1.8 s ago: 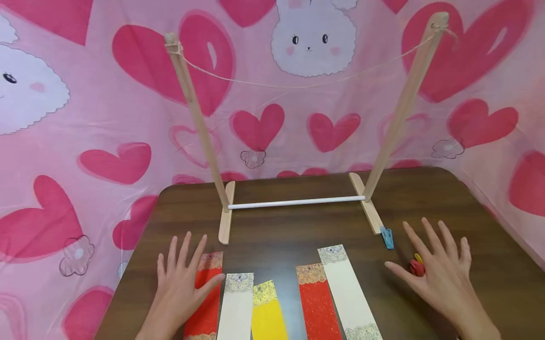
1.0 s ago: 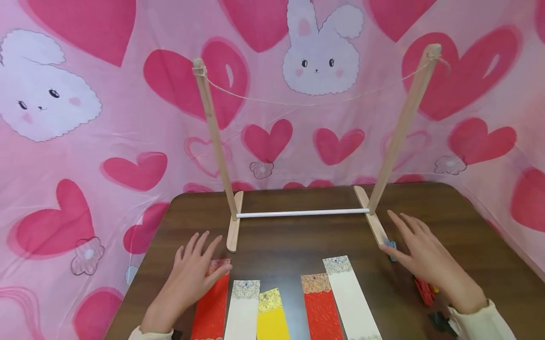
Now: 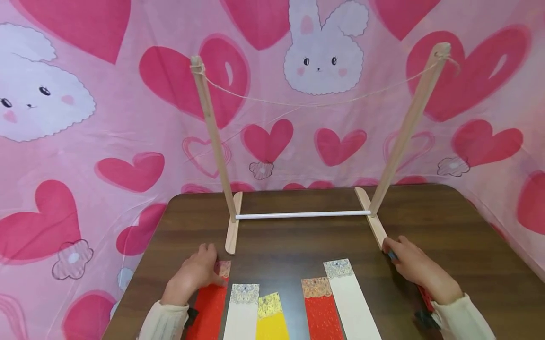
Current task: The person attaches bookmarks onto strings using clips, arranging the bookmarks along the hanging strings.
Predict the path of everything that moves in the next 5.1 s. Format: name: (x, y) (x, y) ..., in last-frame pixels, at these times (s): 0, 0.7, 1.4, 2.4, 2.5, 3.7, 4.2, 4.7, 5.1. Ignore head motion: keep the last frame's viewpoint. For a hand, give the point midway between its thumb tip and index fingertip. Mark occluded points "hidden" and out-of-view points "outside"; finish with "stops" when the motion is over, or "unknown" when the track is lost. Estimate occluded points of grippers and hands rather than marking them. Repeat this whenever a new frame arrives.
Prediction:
red bookmark: (209, 305) (212, 311) (196, 305) (216, 245) (218, 238) (203, 160) (220, 140) (219, 137) (213, 140)
blue clip: (392, 255) (393, 256) (397, 249) (366, 234) (356, 228) (306, 136) (253, 89) (228, 67) (222, 72)
left hand: (218, 273) (218, 275) (210, 264) (210, 214) (211, 207) (196, 121) (211, 98) (212, 96) (207, 96)
right hand: (392, 261) (393, 261) (396, 253) (365, 231) (358, 224) (306, 127) (256, 63) (232, 38) (225, 45)

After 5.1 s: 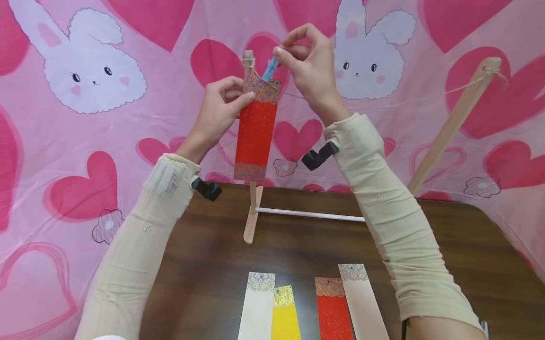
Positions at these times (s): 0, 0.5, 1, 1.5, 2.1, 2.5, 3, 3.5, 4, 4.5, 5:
white bookmark: (257, 312) (257, 312) (257, 312) (257, 312) (257, 312) (257, 312) (257, 312) (257, 312) (257, 312) (264, 315) (267, 320)
left hand: (254, 89) (254, 90) (242, 109) (230, 136) (234, 180) (238, 214) (243, 241) (259, 271) (257, 288) (261, 289) (257, 299)
right hand: (280, 42) (279, 53) (316, 74) (342, 121) (371, 174) (396, 207) (404, 246) (410, 269) (417, 280) (427, 290) (444, 295)

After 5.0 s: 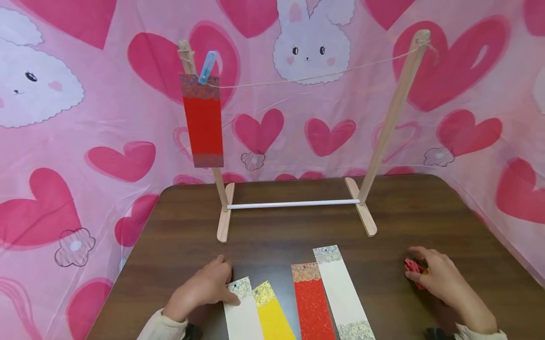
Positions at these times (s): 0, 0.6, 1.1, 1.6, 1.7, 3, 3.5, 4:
white bookmark: (244, 316) (246, 320) (246, 308) (245, 286) (243, 278) (236, 247) (237, 233) (235, 217)
red clip: (413, 266) (407, 259) (408, 260) (404, 260) (408, 260) (400, 243) (385, 236) (373, 234)
left hand: (230, 297) (238, 295) (234, 281) (231, 245) (231, 243) (224, 222) (227, 208) (223, 190)
right hand: (409, 265) (409, 259) (407, 256) (403, 258) (403, 258) (395, 233) (382, 223) (371, 207)

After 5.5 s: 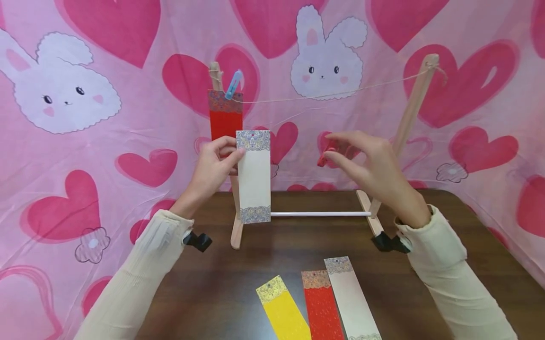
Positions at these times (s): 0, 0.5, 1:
white bookmark: (255, 177) (263, 160) (265, 149)
red clip: (326, 157) (311, 118) (286, 92)
left hand: (243, 148) (251, 131) (254, 120)
right hand: (328, 150) (309, 110) (287, 81)

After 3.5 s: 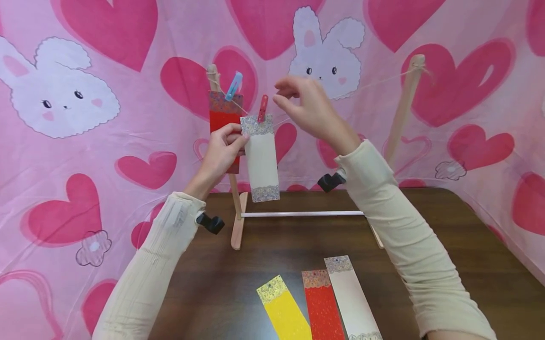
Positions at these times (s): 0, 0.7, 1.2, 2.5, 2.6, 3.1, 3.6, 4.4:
yellow bookmark: (285, 314) (285, 314) (285, 314) (285, 314) (285, 314) (289, 312) (290, 313) (286, 300)
left hand: (248, 133) (241, 170) (244, 197) (274, 260) (276, 263) (282, 274) (275, 285) (278, 266)
right hand: (272, 92) (309, 134) (332, 174) (410, 241) (413, 245) (425, 260) (424, 267) (424, 273)

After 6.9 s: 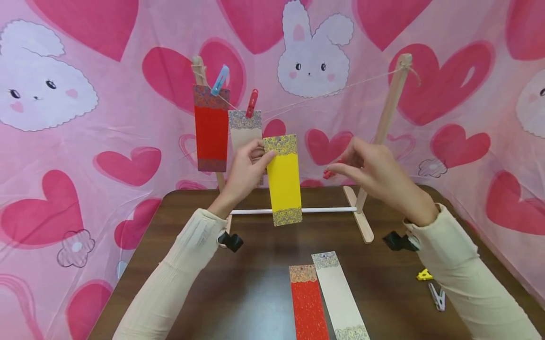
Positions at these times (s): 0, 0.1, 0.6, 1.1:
yellow bookmark: (284, 180) (286, 176) (291, 162) (286, 160)
red clip: (331, 172) (326, 166) (306, 111) (286, 97)
left hand: (273, 153) (275, 149) (279, 135) (275, 133)
right hand: (340, 171) (333, 163) (312, 101) (286, 83)

